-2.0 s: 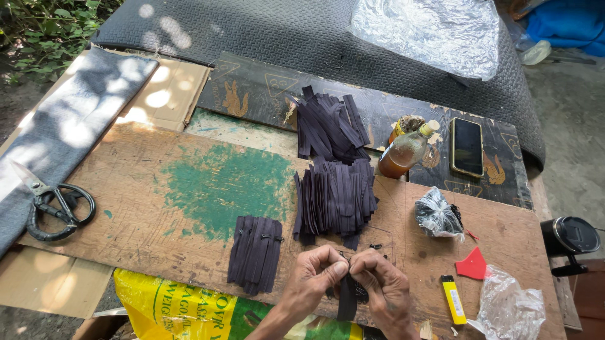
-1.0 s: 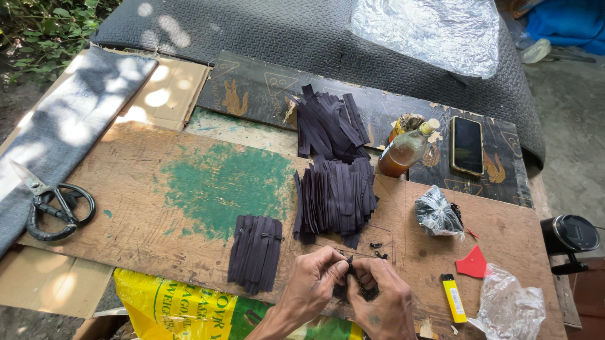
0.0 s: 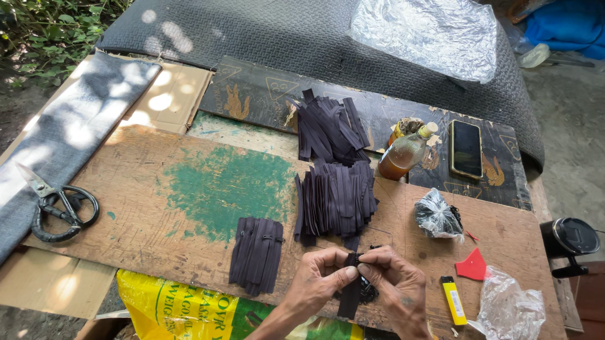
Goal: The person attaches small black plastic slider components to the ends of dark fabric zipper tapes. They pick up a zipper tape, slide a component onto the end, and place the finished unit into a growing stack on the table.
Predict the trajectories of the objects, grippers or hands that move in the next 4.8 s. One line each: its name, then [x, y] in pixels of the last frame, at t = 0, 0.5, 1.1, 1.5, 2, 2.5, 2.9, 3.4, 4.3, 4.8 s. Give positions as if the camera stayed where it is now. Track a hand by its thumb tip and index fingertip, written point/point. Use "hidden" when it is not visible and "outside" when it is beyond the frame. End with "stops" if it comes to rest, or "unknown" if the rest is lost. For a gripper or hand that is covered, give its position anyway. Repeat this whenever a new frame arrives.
dark zipper tape: [350, 291] [346, 309] [340, 304] [337, 306] [335, 308] [336, 306] [334, 307] [336, 308] [334, 308] [330, 304]
small black zipper slider: [369, 251] [379, 245] [356, 268] [352, 272] hidden hidden hidden hidden hidden hidden
left hand: [356, 271]/[358, 266] [358, 286]/[356, 280] [348, 272]/[351, 275] [346, 274]/[348, 279] [345, 276]/[346, 282] [346, 275]/[347, 279] [345, 276]/[346, 281] [345, 275]/[348, 280] [345, 275]/[346, 280] [344, 272]/[345, 274]
right hand: [362, 269]/[362, 263] [384, 244]/[381, 242] [362, 272]/[358, 262] [358, 274]/[355, 266] [356, 273]/[353, 269] [358, 271]/[354, 266] [356, 273]/[351, 269] [359, 271]/[354, 265] [354, 275]/[351, 271] [349, 274]/[345, 265]

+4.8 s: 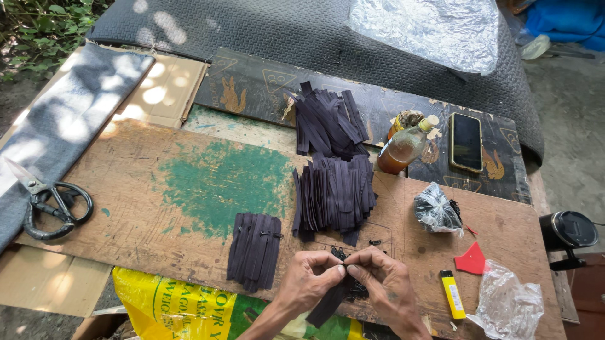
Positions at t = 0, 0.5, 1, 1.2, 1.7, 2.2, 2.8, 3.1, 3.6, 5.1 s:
dark zipper tape: [330, 301] [340, 283] [345, 283] [346, 284] [344, 289] [344, 291] [342, 301] [341, 301] [338, 300] [345, 291]
right hand: [349, 271]/[345, 263] [354, 268]/[355, 248] [354, 282]/[355, 254] [353, 282]/[353, 255] [352, 281]/[350, 276] [353, 283]/[352, 277] [357, 278]/[351, 267] [355, 280]/[350, 271] [352, 278]/[351, 272] [348, 278]/[350, 267]

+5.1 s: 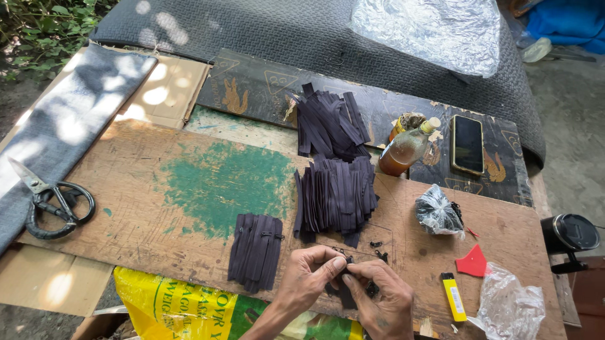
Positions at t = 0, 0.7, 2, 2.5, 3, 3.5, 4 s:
dark zipper tape: [345, 291] [339, 284] [261, 253] hidden hidden hidden hidden
dark zipper tape: hidden hidden hidden [328, 228] [342, 277] [336, 280] [337, 286]
left hand: [343, 261]/[346, 263] [339, 248]/[339, 259] [272, 225]/[271, 218] [333, 238]/[336, 243] [342, 284]/[345, 275] [341, 262]/[342, 256] [342, 258]/[340, 261]
right hand: [348, 278]/[350, 268] [348, 268]/[348, 270] [350, 207]/[348, 201] [342, 270]/[342, 258] [350, 256]/[348, 248] [348, 264]/[345, 259] [353, 255]/[345, 254]

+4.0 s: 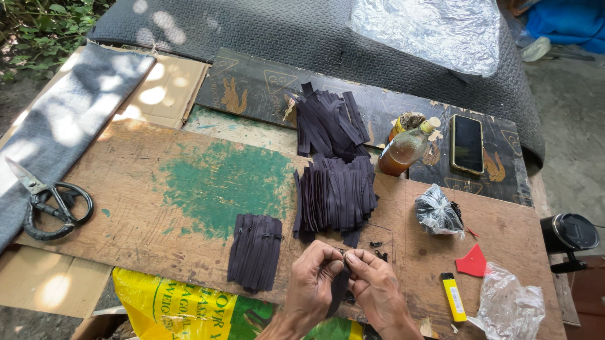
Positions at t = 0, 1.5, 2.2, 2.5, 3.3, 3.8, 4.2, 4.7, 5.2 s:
dark zipper tape: [338, 287] [324, 289] [333, 302] [337, 304] [334, 304] [337, 283] [345, 285] [346, 287] [344, 294]
small black zipper slider: hidden [376, 247] [360, 257] [351, 266] [347, 267] [345, 260] [346, 272] hidden hidden
left hand: [343, 260]/[341, 262] [336, 264]/[336, 264] [342, 268]/[346, 269] [343, 270]/[347, 276] [343, 271]/[346, 275] [339, 259]/[341, 263] [340, 270]/[340, 276] [341, 280]/[339, 284] [342, 283]/[341, 285]
right hand: [354, 256]/[347, 255] [383, 245]/[371, 240] [368, 259]/[362, 252] [361, 267]/[355, 258] [353, 270]/[350, 265] [352, 265]/[347, 248] [359, 278]/[353, 251] [356, 289]/[351, 256] [352, 289]/[344, 273]

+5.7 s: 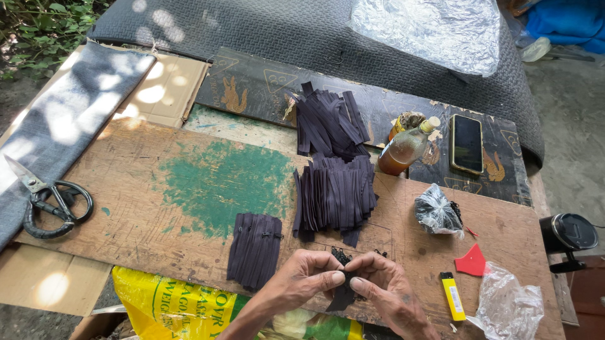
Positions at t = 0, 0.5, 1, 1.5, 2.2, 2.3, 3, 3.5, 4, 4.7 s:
right hand: [355, 283]/[349, 270] [355, 281]/[350, 267] [355, 280]/[351, 268] [354, 281]/[350, 266] [354, 280]/[349, 269] [355, 279]/[349, 269] [358, 278]/[355, 269] [355, 273]/[356, 269] [357, 276]/[359, 272] [369, 267]/[368, 257]

